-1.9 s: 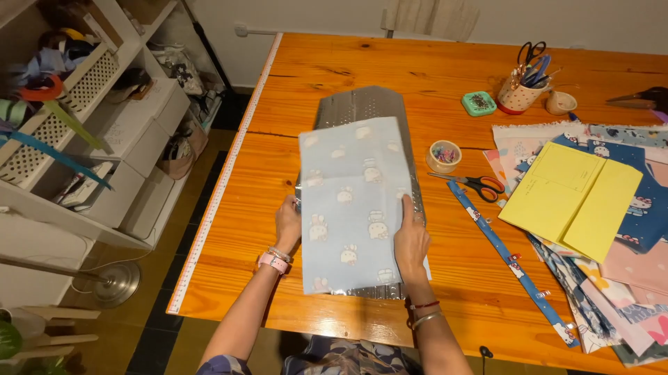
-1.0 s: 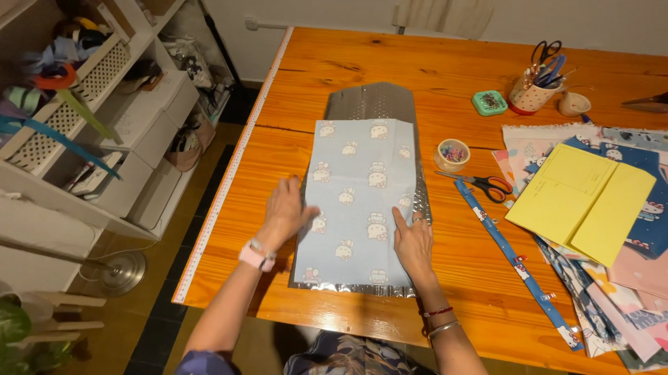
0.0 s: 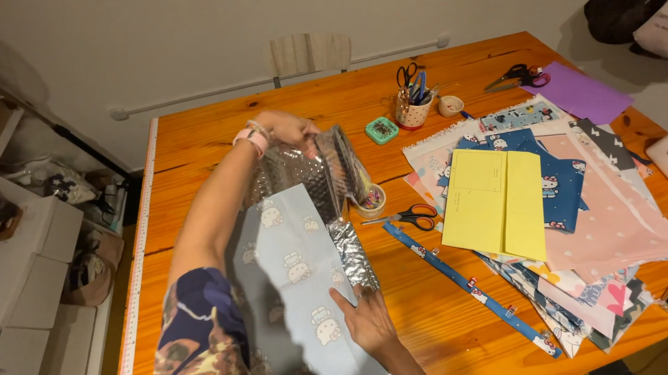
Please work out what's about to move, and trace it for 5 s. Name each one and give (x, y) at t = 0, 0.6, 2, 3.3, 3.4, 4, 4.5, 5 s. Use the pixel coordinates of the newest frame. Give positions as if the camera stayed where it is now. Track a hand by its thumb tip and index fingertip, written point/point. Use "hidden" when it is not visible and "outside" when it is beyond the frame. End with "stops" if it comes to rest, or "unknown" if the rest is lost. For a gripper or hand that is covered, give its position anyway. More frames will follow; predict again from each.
light blue Hello Kitty fabric: (292, 286) (292, 286) (292, 286) (298, 250) (299, 246) (299, 252) (304, 244) (307, 247)
silver insulated foil sheet: (308, 182) (299, 210) (305, 208) (342, 352) stops
left hand: (315, 159)/(315, 155) (307, 182)/(314, 168) (191, 196)/(153, 186) (293, 235)/(272, 215) (294, 233)/(273, 213) (288, 218)/(273, 204) (276, 183)/(276, 174) (279, 185)/(278, 172)
right hand: (349, 311)/(332, 290) (318, 181)/(327, 126) (352, 127)/(357, 131) (323, 210)/(318, 197) (322, 211)/(318, 195) (322, 219)/(319, 202) (323, 210)/(320, 194) (326, 213)/(324, 194)

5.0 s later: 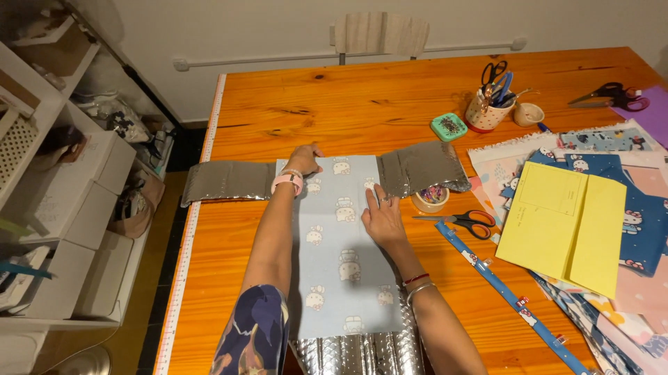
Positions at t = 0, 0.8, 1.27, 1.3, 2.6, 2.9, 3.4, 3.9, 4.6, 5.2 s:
light blue Hello Kitty fabric: (338, 240) (340, 244) (340, 243) (340, 243) (355, 241) (354, 242) (352, 243) (352, 246) (334, 224) (327, 203)
small purple sewing clip: hidden hidden hidden hidden hidden hidden (376, 156) (326, 153) (315, 143) (315, 143)
left hand: (321, 171)/(322, 157) (316, 161)/(319, 160) (319, 162)/(319, 160) (318, 162)/(319, 160) (322, 163)/(328, 160) (321, 163)/(327, 161) (319, 163)/(323, 160) (318, 162)/(322, 160) (317, 166)/(320, 154) (281, 239)/(278, 245)
right hand: (366, 211)/(367, 191) (368, 212)/(369, 193) (428, 195)/(427, 192) (428, 195)/(427, 193) (458, 195)/(453, 190) (443, 199)/(438, 192) (383, 157)/(378, 155) (328, 148)/(329, 149) (337, 195)/(332, 178) (343, 217)/(344, 195)

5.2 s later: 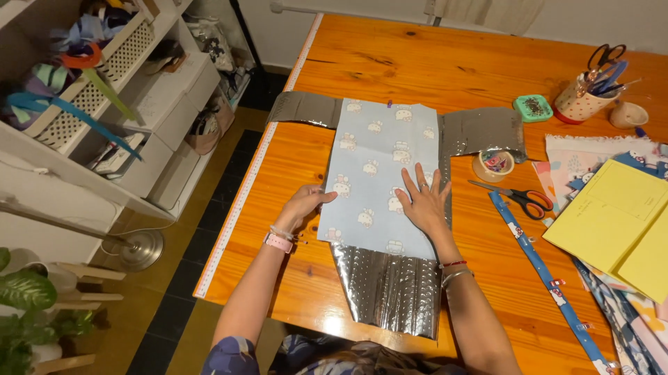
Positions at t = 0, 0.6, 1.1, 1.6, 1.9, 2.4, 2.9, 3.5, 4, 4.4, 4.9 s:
light blue Hello Kitty fabric: (382, 175) (382, 237) (362, 228) (350, 200) (358, 180) (365, 172) (361, 160) (358, 157) (376, 147) stops
silver insulated foil sheet: (388, 286) (381, 309) (366, 318) (371, 277) stops
small purple sewing clip: (389, 104) (389, 104) (389, 104) (389, 104) (389, 104) (389, 106) (389, 108) (382, 106) (383, 83) stops
left hand: (333, 194)/(329, 199) (316, 234)/(310, 246) (323, 244)/(313, 254) (358, 174)/(349, 152) (368, 163)/(360, 147) (372, 166)/(370, 148) (388, 178)/(383, 157) (383, 178)/(380, 157) (379, 179)/(374, 161) (375, 173)/(375, 154) (392, 188)/(399, 166)
right hand: (397, 190)/(403, 171) (419, 207)/(415, 184) (345, 188)/(348, 169) (358, 188)/(356, 166) (372, 181)/(368, 164) (398, 116)/(402, 108) (390, 112)/(396, 112) (387, 115)/(391, 113) (399, 135)/(410, 125) (462, 154)/(465, 154) (473, 148)/(474, 150)

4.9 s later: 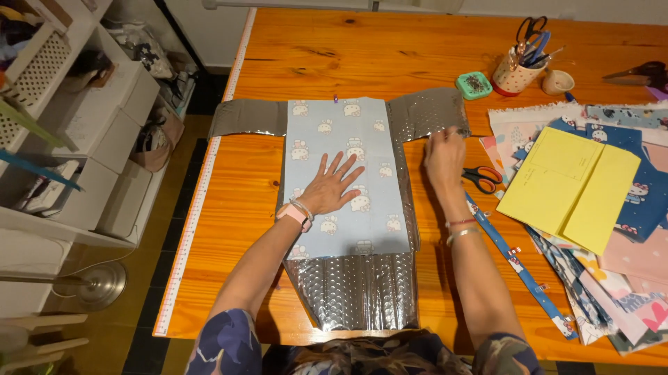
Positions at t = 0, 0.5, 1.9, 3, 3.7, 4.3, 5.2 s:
light blue Hello Kitty fabric: (344, 175) (344, 175) (344, 175) (345, 160) (344, 179) (308, 196) (314, 189)
silver insulated foil sheet: (355, 290) (355, 290) (355, 290) (351, 275) (419, 161) (429, 179) (436, 190)
left hand: (360, 192)/(363, 168) (329, 231)/(330, 202) (284, 227)/(275, 207) (380, 179)/(369, 151) (363, 189)/(351, 164) (329, 203)/(315, 177) (333, 198)/(325, 172)
right hand: (432, 141)/(433, 142) (360, 185)/(363, 166) (354, 186)/(357, 165) (387, 211)/(413, 187) (404, 154)/(392, 130) (361, 142)/(359, 111) (455, 227)/(457, 210)

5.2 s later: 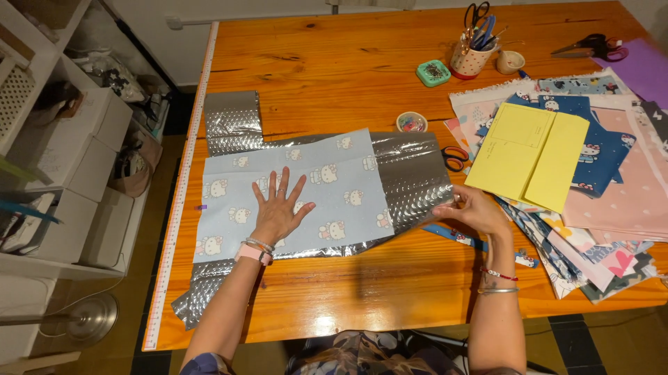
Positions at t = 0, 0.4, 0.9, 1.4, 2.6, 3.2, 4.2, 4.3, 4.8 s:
silver insulated foil sheet: (412, 182) (404, 183) (404, 183) (404, 183) (404, 183) (404, 183) (407, 191) (407, 190) (410, 197)
round tub of sewing clips: (411, 124) (411, 124) (408, 123) (329, 172) (328, 195) stops
dark blue fabric strap with clips: (475, 243) (475, 243) (475, 243) (475, 243) (491, 270) (338, 129) stops
left hand: (314, 202)/(304, 178) (314, 202)/(303, 178) (313, 203)/(302, 179) (313, 205)/(303, 181) (372, 239)/(379, 213) (359, 249)/(381, 215) (367, 251)/(382, 222) (367, 252)/(383, 223) (371, 255)/(381, 228)
right hand: (436, 216)/(435, 200) (432, 190)/(453, 185) (383, 134)/(396, 109) (321, 187)/(325, 156) (455, 248)/(458, 238) (340, 127)/(338, 123) (420, 138)/(430, 142) (421, 128)/(424, 136) (415, 158)/(433, 138)

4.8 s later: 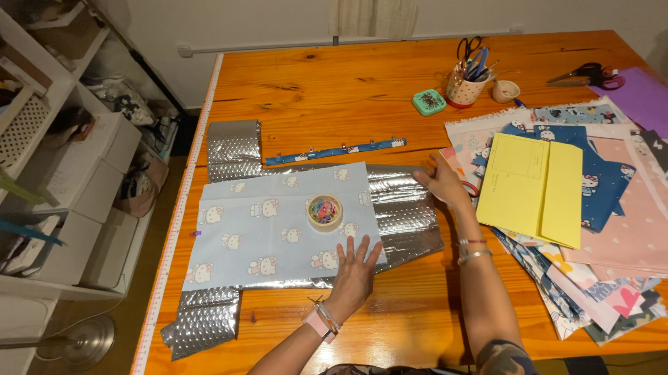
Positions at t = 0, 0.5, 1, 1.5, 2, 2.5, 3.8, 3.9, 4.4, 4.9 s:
silver insulated foil sheet: (405, 214) (408, 219) (416, 220) (419, 220) (411, 235) (402, 217) (402, 217) (402, 217) (402, 217) (409, 215)
left hand: (369, 271)/(379, 244) (403, 279)/(386, 247) (382, 189)/(377, 162) (383, 182)/(383, 170) (382, 184)/(380, 175) (374, 183)/(373, 157) (267, 212)/(244, 196) (265, 212)/(245, 198) (316, 218)/(302, 191) (318, 219)/(306, 193)
right hand: (413, 175)/(430, 156) (418, 216)/(421, 195) (402, 211)/(410, 197) (417, 226)/(441, 205) (434, 271)/(436, 245) (359, 216)/(367, 197) (364, 211)/(358, 187) (364, 211)/(359, 187) (371, 206)/(364, 187) (424, 232)/(442, 214)

